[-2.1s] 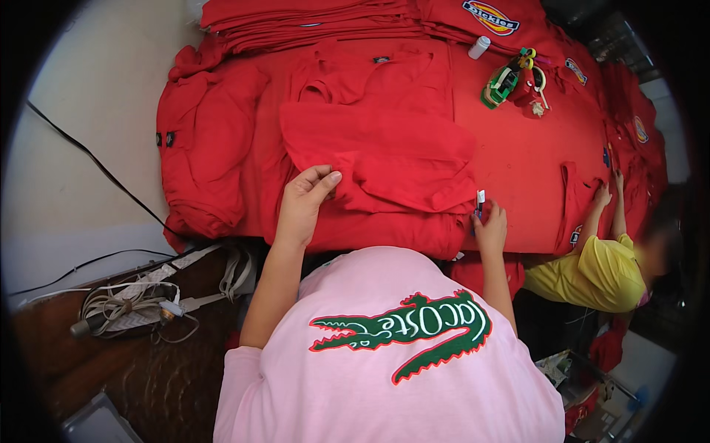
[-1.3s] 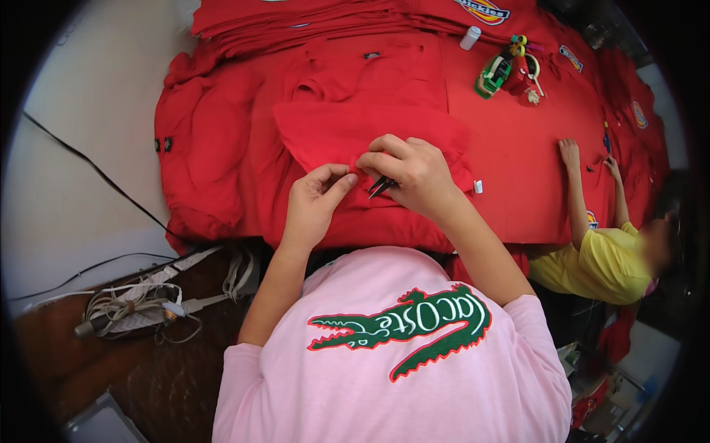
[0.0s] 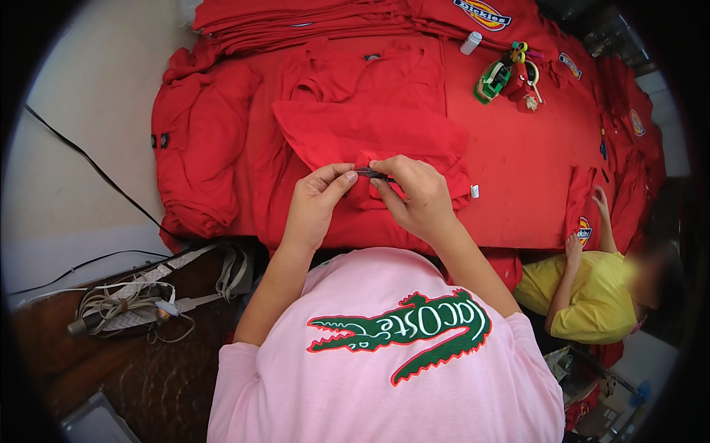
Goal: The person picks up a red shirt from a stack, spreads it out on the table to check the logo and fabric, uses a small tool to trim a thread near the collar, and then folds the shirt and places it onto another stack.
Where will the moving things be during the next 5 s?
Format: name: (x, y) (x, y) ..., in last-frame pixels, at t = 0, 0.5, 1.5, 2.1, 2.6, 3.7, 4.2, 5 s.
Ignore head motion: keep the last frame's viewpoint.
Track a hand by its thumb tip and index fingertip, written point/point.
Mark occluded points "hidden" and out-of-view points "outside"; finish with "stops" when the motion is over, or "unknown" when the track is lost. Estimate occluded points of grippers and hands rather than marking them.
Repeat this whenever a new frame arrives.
red Dickies tank top: (368, 133) (367, 160) (381, 152) (405, 273) (392, 300) (520, 335) outside (398, 161)
blue thread snips: (375, 174) (474, 154) (494, 199) stops
left hand: (350, 176)/(357, 167) (277, 234)/(280, 237) (378, 199)/(376, 177) (400, 381)/(443, 303) (382, 277)/(378, 245) (141, 315)/(116, 313) unknown
right hand: (379, 182)/(379, 167) (467, 153)/(478, 148) (406, 185)/(406, 179) (453, 231)/(457, 211) (499, 397)/(470, 417) (654, 259)/(659, 265) unknown

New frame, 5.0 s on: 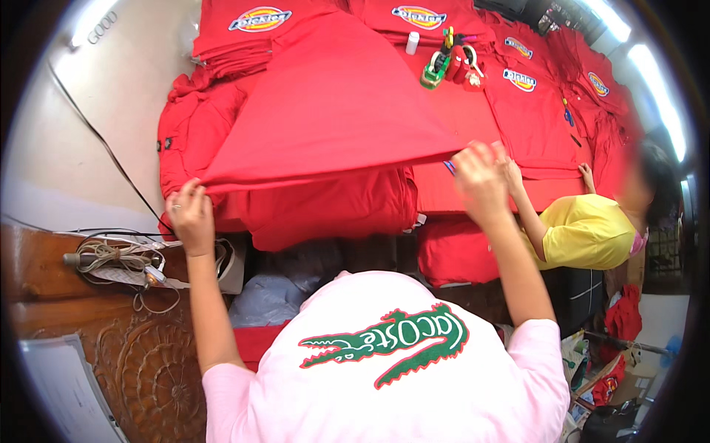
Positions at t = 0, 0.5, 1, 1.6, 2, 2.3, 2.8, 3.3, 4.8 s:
red Dickies tank top: (333, 116) (329, 139) (321, 133) (316, 131) (330, 119) (388, 102) (339, 88) (336, 137) (327, 145)
left hand: (202, 197)/(201, 188) (250, 220)/(242, 206) (265, 209)/(247, 204) (265, 209)/(249, 204) (267, 200)/(266, 189) (201, 135)/(207, 130) (140, 11)/outside (226, 240)/(225, 213) (260, 148)/(257, 145)
right hand: (463, 172)/(459, 161) (431, 194)/(434, 179) (403, 187)/(399, 168) (344, 185)/(348, 185) (399, 109)/(392, 111) (618, 135)/(605, 93) (551, 4)/outside (474, 211)/(456, 193) (404, 122)/(410, 128)

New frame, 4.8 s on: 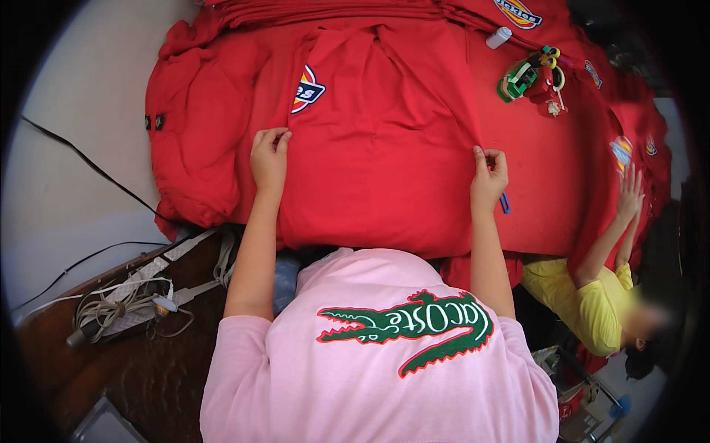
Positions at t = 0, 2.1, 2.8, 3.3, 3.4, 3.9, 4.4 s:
red Dickies tank top: (379, 150) (404, 122) (442, 112) (396, 131) (399, 133) (392, 124) (392, 124)
left hand: (288, 134)/(283, 129) (400, 178)/(388, 164) (193, 31)/outside (271, 219)/(294, 202) (286, 229)/(304, 217) (356, 177)/(364, 156) (344, 143)/(333, 113)
right hand: (477, 147)/(482, 156) (380, 149)/(359, 127) unknown

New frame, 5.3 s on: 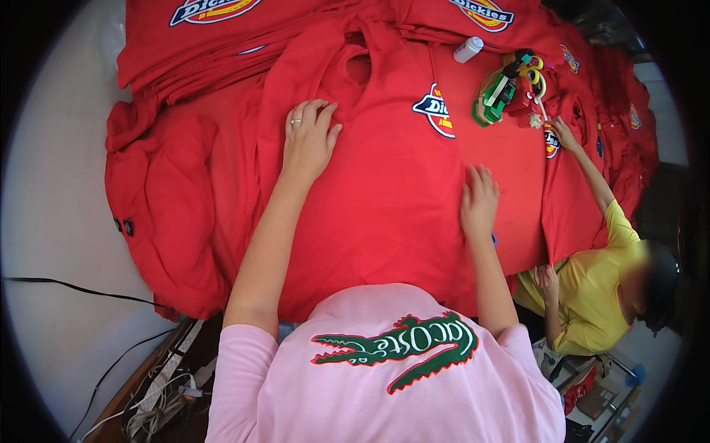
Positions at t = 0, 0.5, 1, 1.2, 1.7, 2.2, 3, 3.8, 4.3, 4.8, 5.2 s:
red Dickies tank top: (372, 177) (393, 215) (367, 273) (374, 282) (378, 272) (365, 237) (394, 310) hidden outside hidden (363, 226)
blue thread snips: (494, 238) (493, 213) (390, 316) (393, 327) (462, 263) (489, 233) hidden hidden hidden (488, 233) (488, 233)
left hand: (340, 129)/(332, 108) (371, 193)/(362, 180) (357, 304)/(352, 296) (359, 309)/(358, 303) (321, 245)/(313, 240) (365, 306)/(365, 297) (208, 384)/(209, 368) unknown
right hand: (464, 188)/(475, 168) (488, 214)/(486, 212) (381, 308)/(385, 290) (385, 317)/(388, 300) (442, 241)/(439, 236) (481, 233)/(493, 218) (492, 235)/(492, 216) unknown

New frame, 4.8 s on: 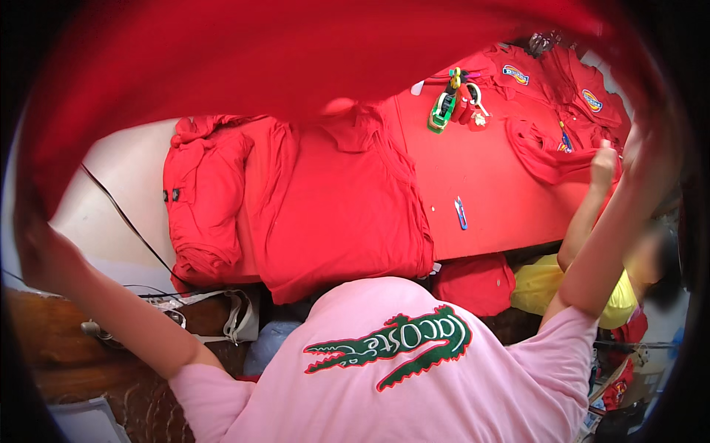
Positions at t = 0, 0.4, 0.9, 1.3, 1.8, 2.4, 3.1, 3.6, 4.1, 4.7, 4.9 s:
red Dickies tank top: (311, 55) (346, 191) (342, 206) (344, 208) (342, 208) (345, 210) (340, 210) (342, 215) (350, 231) (352, 221) (354, 218)
left hand: (56, 205)/(54, 184) (253, 273)/(252, 265) (256, 287)/(254, 277) (261, 282)/(260, 281) (251, 282)/(262, 281) (247, 288)/(266, 286) (260, 289)/(263, 290) (258, 293)/(264, 293) (276, 336)/(282, 339) (314, 203)/(303, 192) (334, 192)/(324, 177)
right hand: (626, 93)/(623, 69) (456, 240)/(452, 233) (448, 248)/(445, 241) (444, 246)/(445, 240) (448, 247)/(452, 236) (449, 244)/(445, 244) (450, 250)/(450, 254) (450, 254)/(450, 257) (445, 319)/(447, 321) (397, 157)/(392, 162) (375, 149)/(375, 154)

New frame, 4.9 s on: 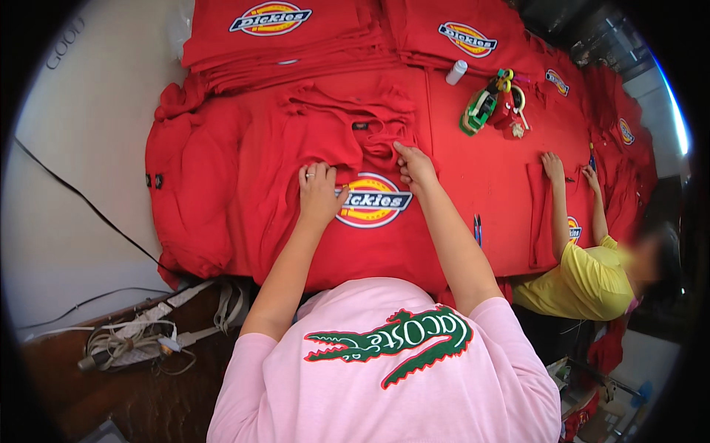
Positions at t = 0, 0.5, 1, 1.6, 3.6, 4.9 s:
red Dickies tank top: (364, 221) (358, 203) (357, 198) (356, 186) (358, 211) (371, 268)
left hand: (343, 188)/(334, 170) (272, 135)/(293, 129) (265, 83)/(295, 86) (258, 78)/(290, 77) (260, 216)/(257, 204) (237, 260)/(230, 245)
right hand: (398, 145)/(397, 148) (421, 129)/(424, 142) (447, 133)/(446, 135) (453, 108)/(422, 117) (451, 225)/(459, 220) (512, 241)/(518, 223)

